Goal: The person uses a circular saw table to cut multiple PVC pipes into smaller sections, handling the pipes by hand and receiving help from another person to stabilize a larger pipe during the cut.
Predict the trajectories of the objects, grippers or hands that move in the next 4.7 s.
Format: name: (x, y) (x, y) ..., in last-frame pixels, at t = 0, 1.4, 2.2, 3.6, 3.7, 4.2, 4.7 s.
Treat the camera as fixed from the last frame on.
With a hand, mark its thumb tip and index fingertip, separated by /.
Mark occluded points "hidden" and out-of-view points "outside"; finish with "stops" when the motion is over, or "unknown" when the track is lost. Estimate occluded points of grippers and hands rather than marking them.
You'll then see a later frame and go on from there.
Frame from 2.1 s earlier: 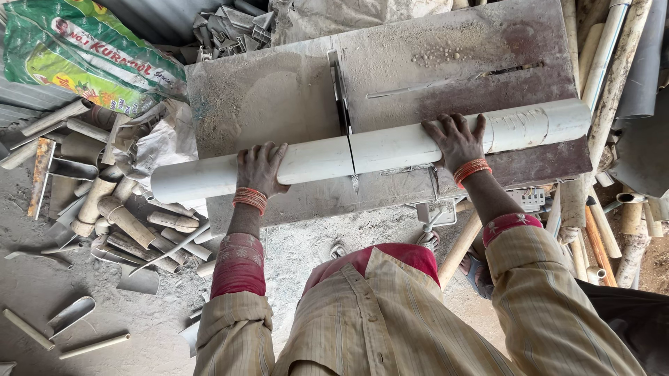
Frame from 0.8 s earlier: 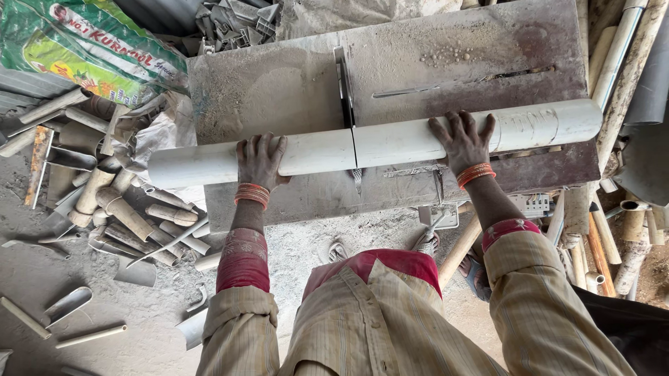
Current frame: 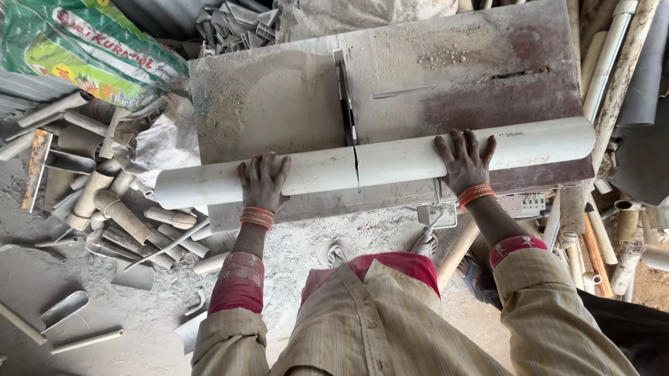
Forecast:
white PVC pipe section with dark ring marks: (476, 151) (473, 150) (478, 147) (453, 288) (479, 312) outside (455, 363)
short plain white PVC pipe section: (257, 178) (256, 177) (260, 177) (146, 266) (156, 257) hidden hidden
left hand: (286, 202)/(286, 158) (287, 198)/(285, 154) (282, 201)/(284, 157) (176, 292)/(132, 291) (176, 280)/(147, 276) outside outside
right hand: (439, 180)/(436, 136) (436, 175)/(435, 132) (448, 177)/(440, 134) (433, 324)/(461, 289) (449, 343)/(485, 304) outside/(542, 337) (509, 368)/(466, 322)

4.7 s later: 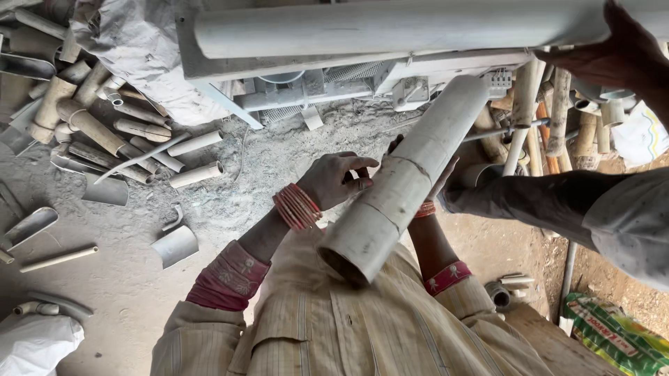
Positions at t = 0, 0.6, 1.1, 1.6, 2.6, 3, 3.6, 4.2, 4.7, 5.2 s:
white PVC pipe section with dark ring marks: (408, 178) (394, 191) (409, 183) (611, 88) hidden hidden hidden hidden hidden hidden
long light grey PVC pipe: (429, 28) (429, 28) (429, 28) (429, 28) outside outside outside outside outside outside
left hand: (373, 185)/(379, 166) (378, 174)/(378, 164) (381, 172)/(386, 166) (214, 175)/(193, 151) (112, 108)/(102, 109) (143, 96)/(165, 108) (212, 19)/(193, 15) (229, 19)/(223, 10) outside (397, 70)/(419, 101)
right hand: (454, 166)/(420, 139) (477, 195)/(444, 235) (417, 161)/(389, 178) (507, 132)/(488, 128) (388, 84)/(391, 29) (429, 72)/(422, 23) (456, 34)/outside (455, 32)/outside (441, 50)/(438, 3) (433, 53)/(431, 4)

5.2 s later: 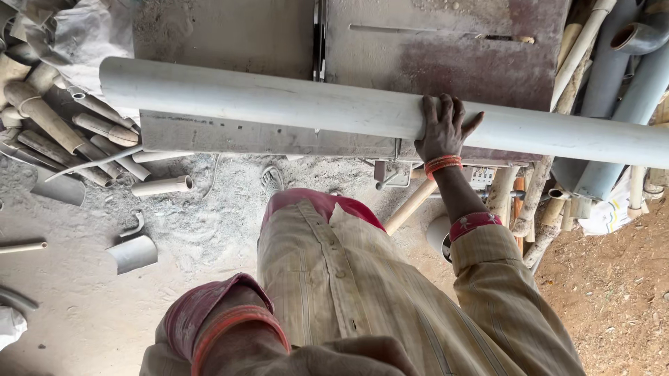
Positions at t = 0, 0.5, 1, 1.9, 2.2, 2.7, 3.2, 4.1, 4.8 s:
long light grey PVC pipe: (387, 113) (373, 109) (380, 107) (400, 106) (393, 106) (402, 105) (403, 105) (398, 103) (394, 100)
left hand: (369, 371)/outside (322, 286)/(339, 278) (252, 87)/(230, 53) (235, 81)/(226, 66) (233, 81)/(222, 66) (233, 78)/(223, 66) (231, 77)/(223, 65) (231, 73)/(223, 62) (225, 72)/(220, 62)
right hand: (422, 137)/(426, 95) (425, 137)/(426, 93) (416, 134)/(418, 90) (413, 138)/(415, 88) (411, 136)/(413, 87) (409, 138)/(412, 84) (408, 140)/(412, 85) (409, 140)/(416, 84) (409, 138)/(416, 81)

